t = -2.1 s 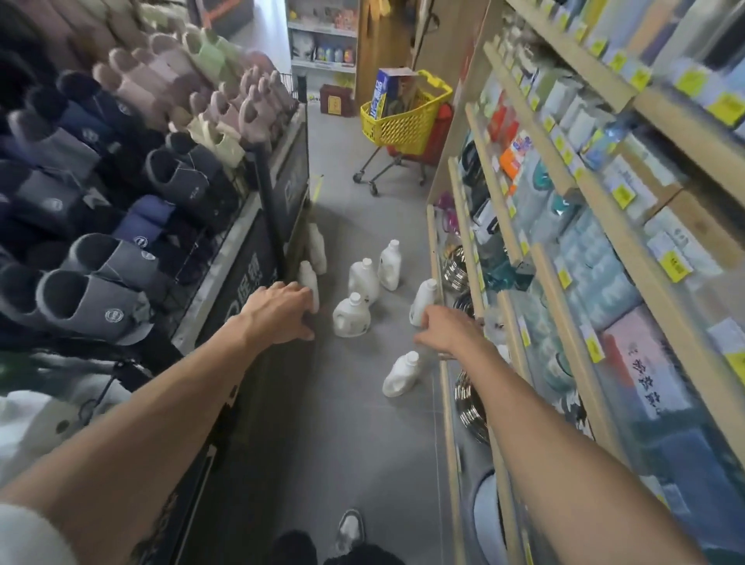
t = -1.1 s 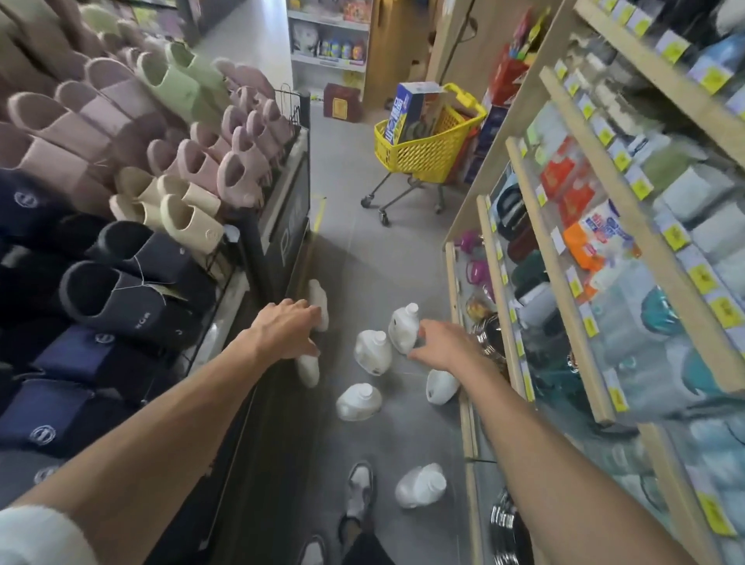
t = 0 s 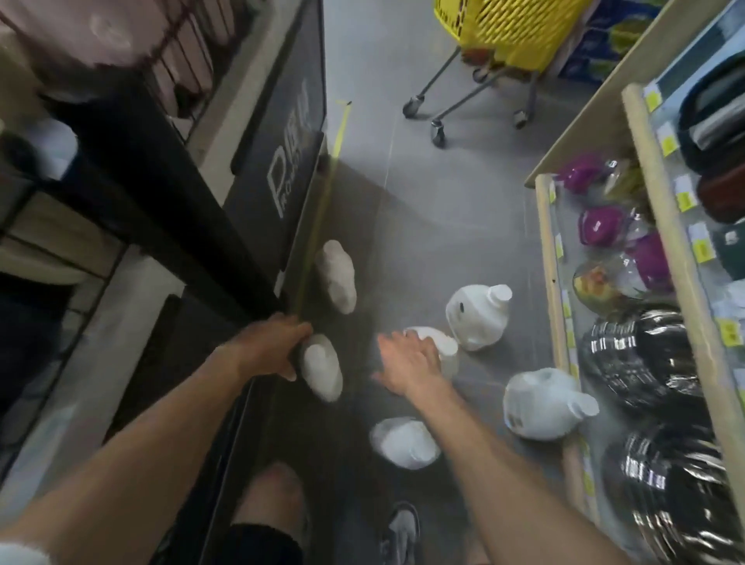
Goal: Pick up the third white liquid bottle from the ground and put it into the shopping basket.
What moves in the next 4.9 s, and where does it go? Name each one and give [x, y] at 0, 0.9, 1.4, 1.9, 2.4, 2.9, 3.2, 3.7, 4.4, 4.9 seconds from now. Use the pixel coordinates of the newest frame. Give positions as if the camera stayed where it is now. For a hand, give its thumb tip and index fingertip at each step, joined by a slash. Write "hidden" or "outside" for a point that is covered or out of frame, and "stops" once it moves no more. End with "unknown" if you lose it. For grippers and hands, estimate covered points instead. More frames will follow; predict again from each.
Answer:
white liquid detergent bottle: [321, 367] [333, 362] [337, 359] [337, 351] [389, 298] outside hidden hidden hidden hidden
left hand: [295, 377]/[312, 336] [333, 383]/[329, 344] [331, 380]/[323, 338] [334, 375]/[321, 329] [393, 347]/[369, 218] unknown
right hand: [373, 373]/[383, 342] [343, 384]/[340, 345] [347, 374]/[348, 340] [351, 368]/[351, 331] [456, 354]/[439, 233] unknown

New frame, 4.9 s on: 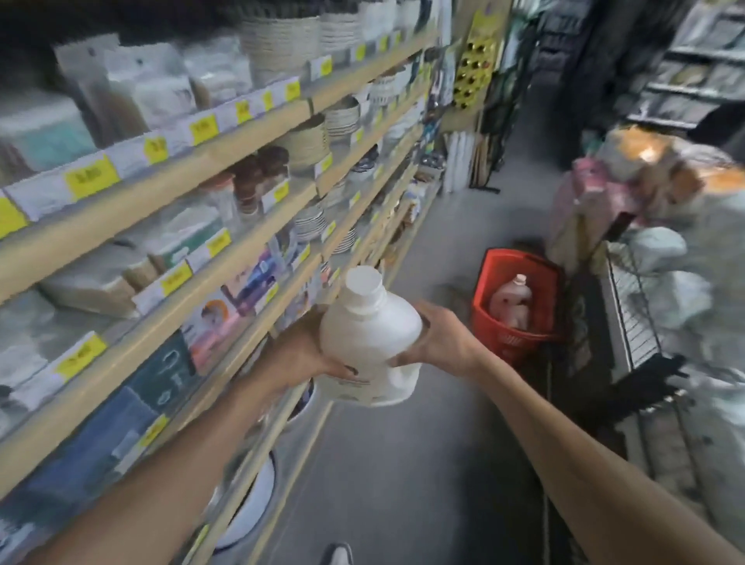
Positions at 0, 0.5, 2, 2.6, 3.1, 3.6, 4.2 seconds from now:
white liquid detergent bottle: [369, 341] [430, 259] [475, 166] [503, 147] [508, 137] [525, 136] [554, 151]
left hand: [359, 377]/[345, 312] [414, 281]/[411, 237] [463, 171]/[466, 156] [492, 154]/[495, 138] [495, 140]/[505, 133] [510, 138]/[526, 130] [537, 155]/[561, 146]
right hand: [390, 361]/[391, 310] [442, 275]/[452, 240] [481, 175]/[493, 160] [508, 152]/[520, 139] [509, 139]/[526, 134] [524, 140]/[544, 136] [547, 150]/[572, 153]

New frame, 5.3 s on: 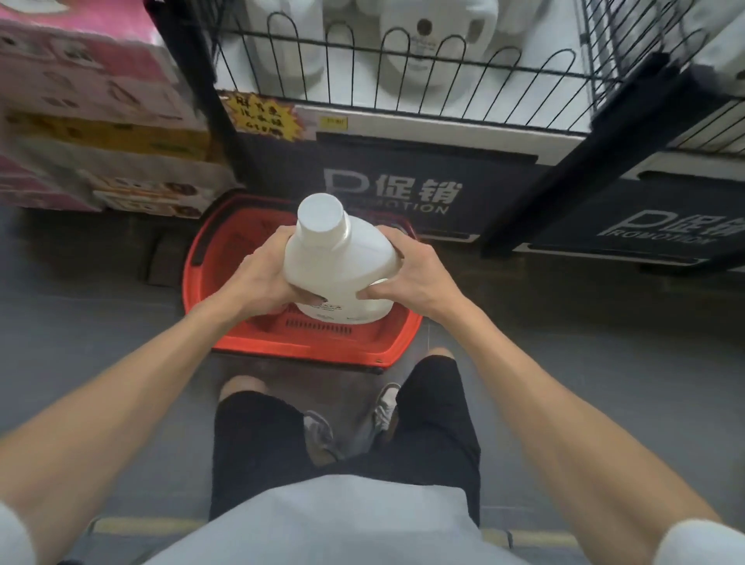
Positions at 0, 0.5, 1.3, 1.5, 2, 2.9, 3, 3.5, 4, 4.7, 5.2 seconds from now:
white liquid detergent bottle: [340, 266] [347, 291] [346, 305] [348, 308] [348, 308] [340, 308] [340, 308] [348, 310] [350, 318] [351, 315] [351, 310]
left hand: [328, 298]/[323, 235] [344, 317]/[337, 274] [330, 323]/[338, 289] [330, 325]/[333, 287] [329, 323]/[330, 292] [323, 325]/[319, 297] [323, 324]/[319, 297] [328, 325]/[330, 296] [329, 331]/[336, 302] [333, 328]/[339, 297] [335, 320]/[340, 292]
right hand: [359, 294]/[364, 235] [360, 309]/[360, 273] [357, 319]/[358, 287] [361, 324]/[363, 290] [364, 323]/[361, 298] [362, 320]/[356, 299] [362, 319]/[356, 299] [366, 320]/[366, 302] [377, 331]/[372, 315] [373, 326]/[370, 307] [372, 316]/[372, 294]

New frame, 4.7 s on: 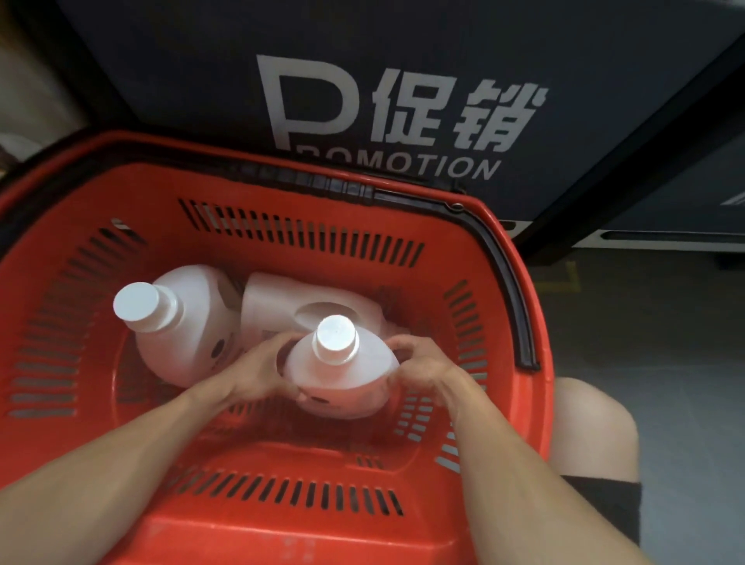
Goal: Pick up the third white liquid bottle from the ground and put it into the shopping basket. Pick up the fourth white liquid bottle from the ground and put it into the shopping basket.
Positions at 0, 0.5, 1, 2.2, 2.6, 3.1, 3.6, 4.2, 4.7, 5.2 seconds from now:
white liquid detergent bottle: [340, 372] [340, 362] [339, 363] [347, 403] [347, 403] [347, 403] hidden hidden hidden hidden
left hand: [307, 407]/[314, 341] [310, 389]/[315, 330] [305, 386]/[316, 335] [294, 208]/[291, 135] unknown
right hand: [388, 393]/[375, 355] [384, 372]/[378, 330] [384, 373]/[378, 334] [620, 169]/[585, 139] unknown

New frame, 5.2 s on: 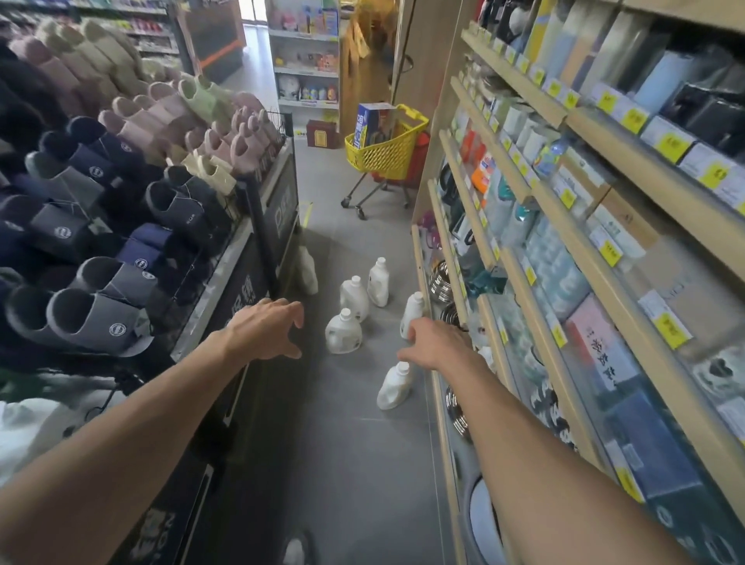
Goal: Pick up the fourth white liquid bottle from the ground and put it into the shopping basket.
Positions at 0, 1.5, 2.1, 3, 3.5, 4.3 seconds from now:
left hand: [303, 351]/[301, 318] [315, 203]/[315, 190] [325, 209]/[325, 199] [336, 299]/[337, 291] [328, 329]/[334, 317] [334, 335]/[336, 325]
right hand: [400, 355]/[409, 338] [374, 202]/[381, 199] [368, 210]/[370, 207] [365, 295]/[366, 290] [361, 321]/[358, 313] [350, 335]/[348, 320]

